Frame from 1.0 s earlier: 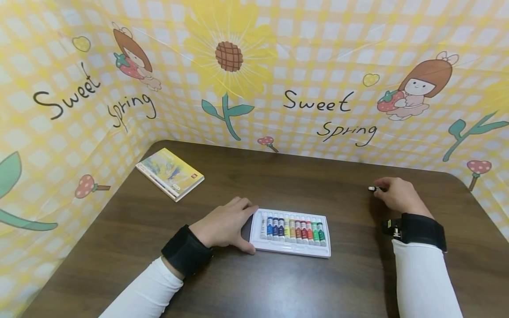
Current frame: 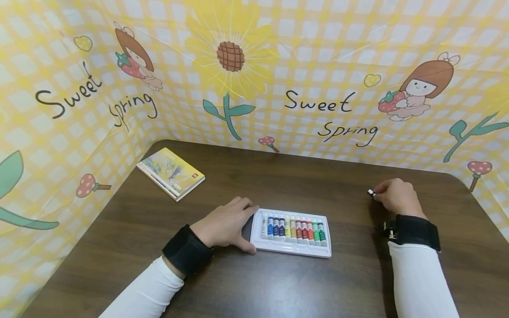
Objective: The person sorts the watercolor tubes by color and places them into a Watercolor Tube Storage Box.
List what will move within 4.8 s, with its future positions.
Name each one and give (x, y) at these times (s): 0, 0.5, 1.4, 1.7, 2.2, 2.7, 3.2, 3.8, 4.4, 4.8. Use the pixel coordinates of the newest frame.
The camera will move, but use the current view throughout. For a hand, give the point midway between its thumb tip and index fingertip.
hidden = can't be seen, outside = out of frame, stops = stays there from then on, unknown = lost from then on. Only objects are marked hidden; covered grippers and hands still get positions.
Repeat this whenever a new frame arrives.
black watercolor tube: (375, 194) (375, 196) (378, 197) (378, 197) (380, 198) (380, 199) (373, 197) (354, 193) (329, 194) (310, 198)
right hand: (365, 195) (366, 197) (371, 199) (371, 200) (371, 200) (371, 200) (363, 198) (345, 193) (320, 195) (302, 202)

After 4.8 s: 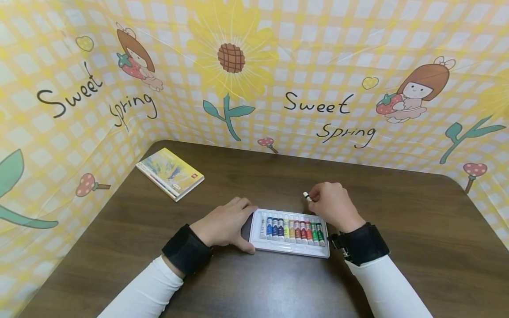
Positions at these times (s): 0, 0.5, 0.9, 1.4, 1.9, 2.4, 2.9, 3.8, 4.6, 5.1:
black watercolor tube: (309, 199) (279, 211) (264, 216) (262, 217) (260, 222) (259, 224) stops
right hand: (300, 202) (271, 212) (256, 217) (253, 217) (251, 220) (251, 224) (251, 224) (269, 209) (314, 234) (312, 235)

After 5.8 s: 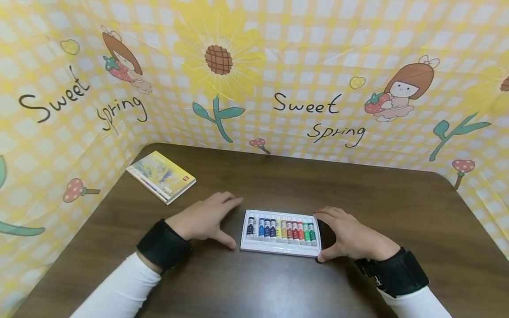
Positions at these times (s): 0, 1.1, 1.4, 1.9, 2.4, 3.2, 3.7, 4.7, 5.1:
black watercolor tube: (251, 228) (251, 228) (251, 228) (251, 228) (254, 223) (255, 219) (255, 214) (253, 221) (253, 225)
yellow watercolor box sleeve: (161, 177) (168, 179) (169, 181) (159, 186) (155, 192) (185, 209) (200, 217) (210, 222) (211, 224)
left hand: (230, 219) (166, 182) (171, 182) (152, 186) (145, 194) (176, 209) (190, 217) (201, 223) (202, 224)

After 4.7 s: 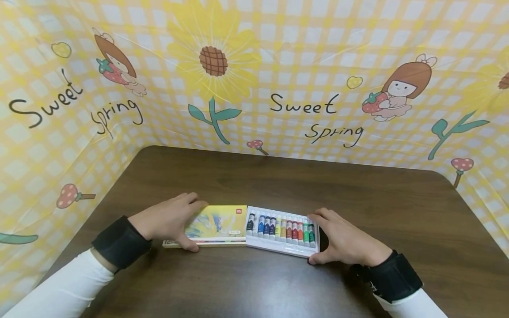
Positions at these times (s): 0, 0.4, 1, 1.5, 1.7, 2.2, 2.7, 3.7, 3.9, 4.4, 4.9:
yellow watercolor box sleeve: (207, 225) (208, 227) (210, 227) (210, 228) (212, 229) (222, 230) (222, 230) (232, 232) stops
left hand: (198, 226) (200, 227) (180, 223) (172, 225) (175, 226) (184, 227) (182, 226) (193, 227) stops

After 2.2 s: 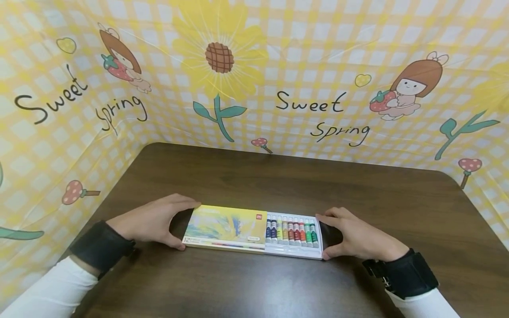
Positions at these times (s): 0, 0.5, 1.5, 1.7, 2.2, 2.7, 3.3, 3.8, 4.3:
white tray of watercolor tubes: (285, 235) (284, 235) (286, 236) (288, 236) (288, 236) (288, 236) (296, 237) (301, 238) (305, 240)
yellow watercolor box sleeve: (226, 229) (226, 228) (236, 231) (240, 231) (240, 231) (240, 231) (248, 233) (254, 234) (260, 235)
left hand: (188, 224) (187, 224) (197, 225) (199, 226) (199, 226) (200, 226) (207, 227) (213, 229) (218, 231)
right hand: (308, 234) (308, 235) (305, 235) (304, 235) (306, 236) (305, 236) (302, 236) (300, 237) (299, 238)

